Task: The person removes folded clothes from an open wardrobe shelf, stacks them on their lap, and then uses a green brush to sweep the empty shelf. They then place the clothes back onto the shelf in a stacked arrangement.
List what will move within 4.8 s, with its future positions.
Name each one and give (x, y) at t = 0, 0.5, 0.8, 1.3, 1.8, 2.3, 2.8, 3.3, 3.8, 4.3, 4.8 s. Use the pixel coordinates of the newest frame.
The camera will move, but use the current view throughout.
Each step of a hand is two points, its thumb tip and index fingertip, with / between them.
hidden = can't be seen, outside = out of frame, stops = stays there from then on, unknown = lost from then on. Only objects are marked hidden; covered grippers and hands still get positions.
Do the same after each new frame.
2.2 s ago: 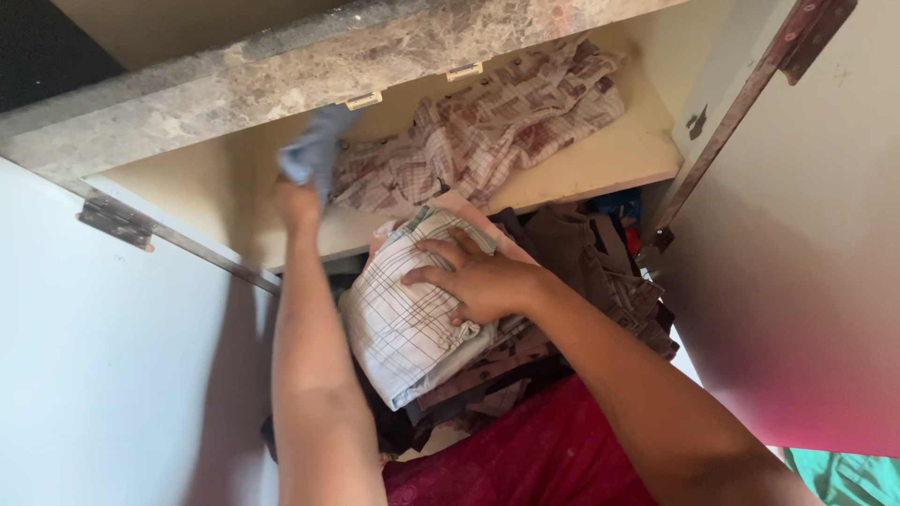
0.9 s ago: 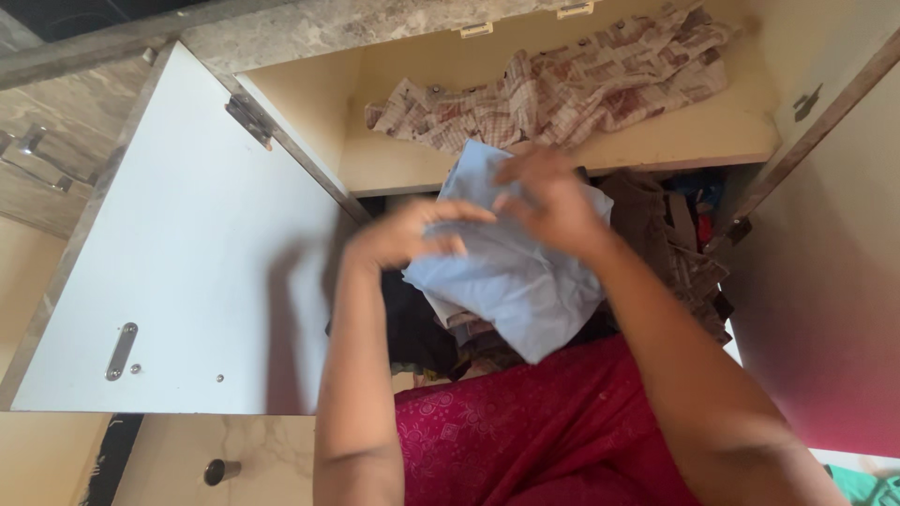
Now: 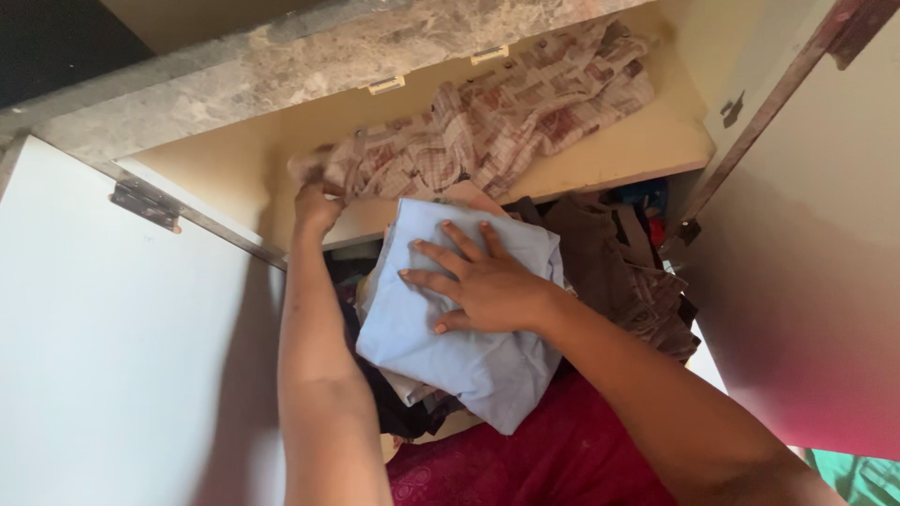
light blue folded garment: (457, 309) (457, 309) (457, 309) (457, 309) (457, 309) (457, 309) (457, 309) (457, 309) (457, 309) (457, 309) (420, 297)
pink and brown patterned shirt: (478, 126) (441, 150) (500, 129) (508, 174) (554, 284) (678, 250) (731, 212) (752, 201) (671, 283) (728, 308) (641, 291)
left hand: (342, 203)/(337, 191) (269, 196)/(268, 206) (413, 156)/(417, 141) (339, 261)/(355, 200) outside/(335, 490) (542, 131)/(514, 73) (752, 362)/(677, 226) (751, 351)/(702, 282) (652, 281)/(648, 278) (582, 408)/(534, 325) (479, 352)/(450, 269)
right hand: (438, 333)/(407, 277) (431, 339)/(401, 286) (480, 215)/(456, 217) (609, 168)/(593, 152) (669, 163)/(659, 146) (754, 228)/(759, 184) (849, 158)/(893, 103) (787, 208)/(855, 110) (727, 331)/(717, 217) (804, 272)/(797, 239) (635, 186)/(596, 150)

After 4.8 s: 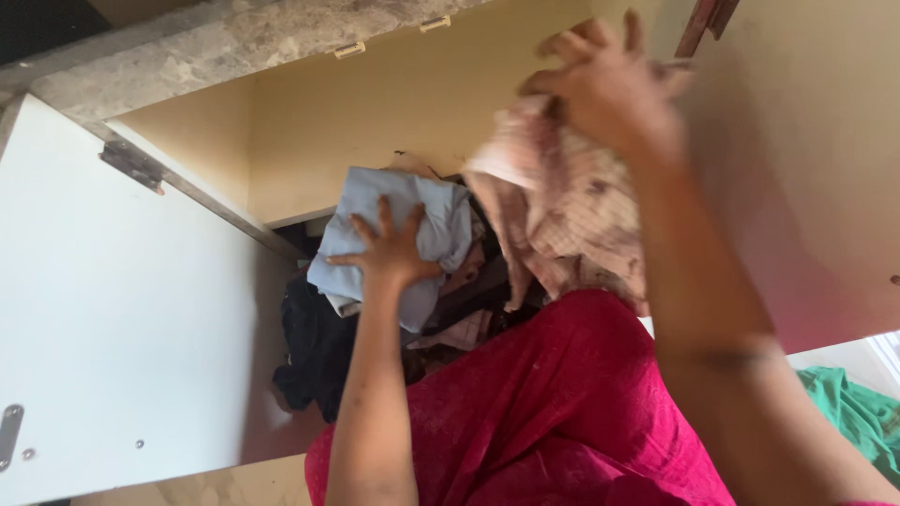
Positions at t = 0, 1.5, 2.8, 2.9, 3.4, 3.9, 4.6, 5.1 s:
light blue folded garment: (394, 239) (407, 288) stops
green hand brush: hidden hidden hidden hidden hidden hidden outside (385, 190)
left hand: (443, 275)/(418, 206) (468, 287)/(427, 207) outside outside outside outside outside (403, 213)/(403, 201)
right hand: (561, 114)/(529, 84) (543, 250)/(538, 210) unknown

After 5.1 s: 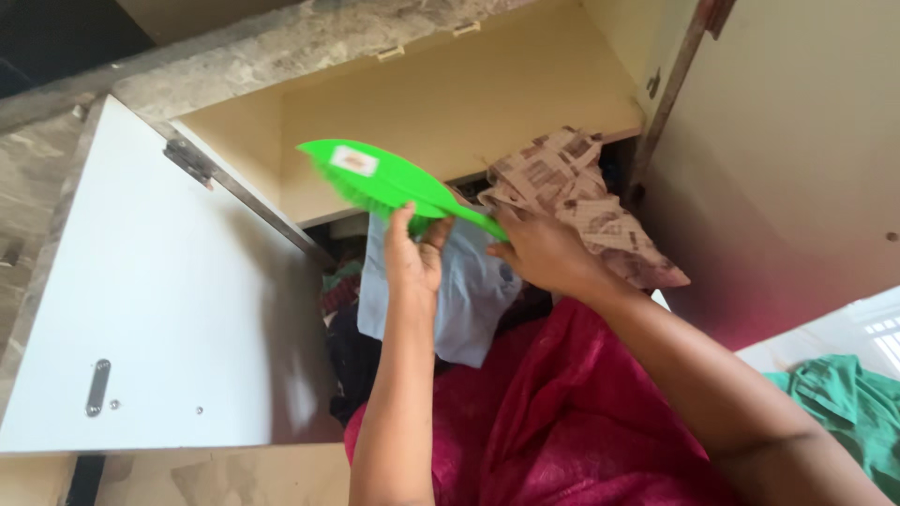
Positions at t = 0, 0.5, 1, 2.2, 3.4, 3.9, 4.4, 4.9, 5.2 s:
green hand brush: (397, 183) (565, 63) (534, 47) (548, 37) (316, 123) (457, 62) (380, 171) (628, 139) (650, 157)
left hand: (412, 205)/(412, 195) (448, 238)/(426, 216) (427, 214)/(411, 204) (408, 212)/(404, 209) (399, 213)/(395, 210) (407, 218)/(403, 210) (408, 222)/(405, 221) stops
right hand: (490, 248)/(501, 211) (584, 95)/(580, 70) (528, 79)/(537, 65) (567, 46)/(570, 40) (353, 130)/(344, 122) (503, 96)/(499, 80) (460, 201)/(445, 179) (652, 175)/(649, 164) (684, 216)/(679, 187)

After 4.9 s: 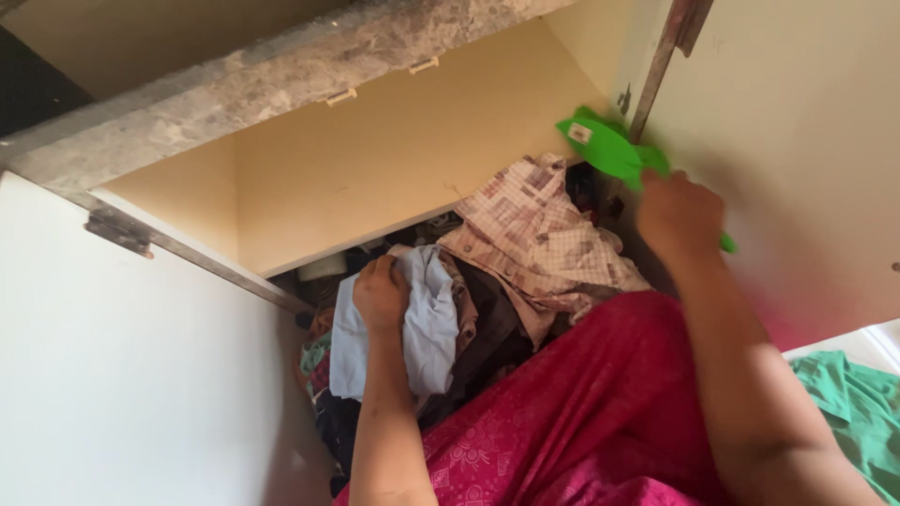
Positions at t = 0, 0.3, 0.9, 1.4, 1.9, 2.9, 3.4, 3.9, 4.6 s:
light blue folded garment: (399, 323) (399, 323) (399, 323) (399, 323) (399, 323) (397, 344) (412, 347) stops
pink and brown patterned shirt: (541, 239) (541, 239) (541, 239) (541, 239) (541, 239) (541, 239) (541, 239) (536, 226) (580, 149)
green hand brush: (626, 157) (654, 177) (660, 206) (272, 86) hidden hidden hidden hidden (149, 33)
left hand: (393, 268)/(393, 258) (394, 266)/(395, 259) (394, 269)/(395, 262) (396, 274)/(394, 267) (396, 269)/(392, 263) (366, 348)/(327, 339) (426, 294)/(402, 272) (432, 280)/(414, 256) (589, 223)/(548, 179)
right hand: (656, 194)/(651, 182) (699, 240)/(690, 208) (706, 266)/(699, 233) (406, 78)/(354, 74) (311, 120)/(289, 103) (464, 325)/(458, 300) (545, 176)/(567, 124) (529, 172)/(556, 147) (652, 92)/(639, 78)

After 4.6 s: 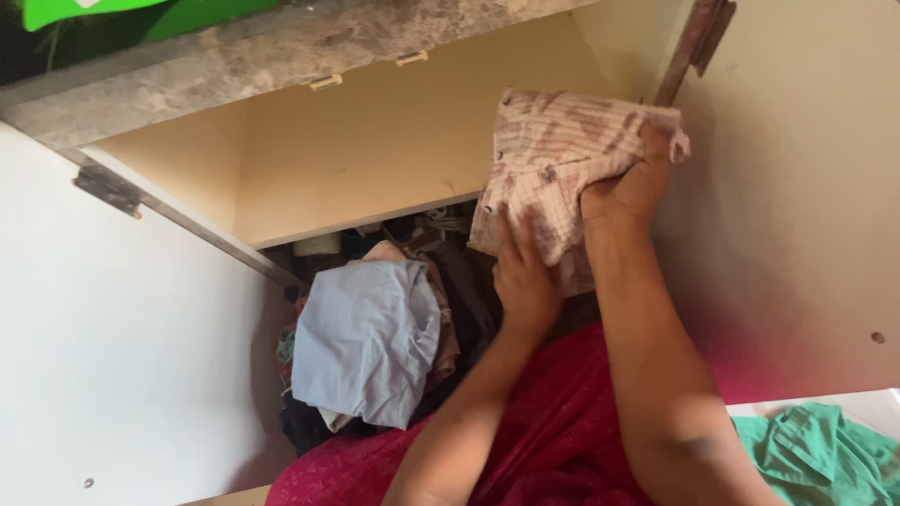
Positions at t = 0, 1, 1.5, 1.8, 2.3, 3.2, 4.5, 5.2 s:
pink and brown patterned shirt: (562, 176) (342, 278) (442, 237) (387, 160) (405, 148) (405, 139) (407, 126) (389, 129)
left hand: (566, 252)/(526, 202) (258, 229)/(268, 207) (282, 281)/(300, 262) (231, 139)/(221, 137) (359, 194)/(343, 165) (370, 176)/(345, 151) (351, 175)/(333, 156) (347, 263)/(358, 241)
right hand: (650, 124)/(641, 107) (525, 278)/(499, 254) (552, 140)/(538, 92) (430, 113)/(428, 65) (510, 218)/(497, 176) (511, 147)/(493, 140) (499, 147)/(500, 125) (475, 176)/(486, 165)

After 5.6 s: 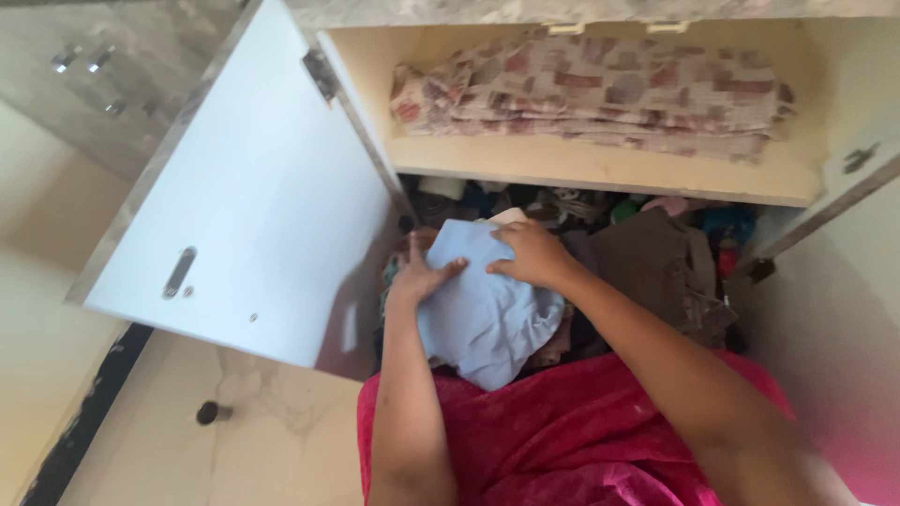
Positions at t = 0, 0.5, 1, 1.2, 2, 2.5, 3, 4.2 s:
light blue folded garment: (485, 302) (500, 302) (496, 303) (482, 270) (489, 235) (496, 196) (457, 94) (452, 64)
left hand: (463, 265)/(414, 233) (437, 240)/(430, 246) (486, 279)/(477, 239) (453, 242)/(423, 216) (451, 224)/(432, 186) (499, 218)/(493, 207) (463, 99)/(458, 95) (492, 204)/(481, 179)
right hand: (495, 271)/(498, 234) (512, 284)/(497, 227) (495, 263)/(492, 233) (525, 246)/(509, 222) (522, 237)/(517, 213) (533, 202)/(545, 163) (559, 166)/(571, 133) (555, 179)/(565, 142)

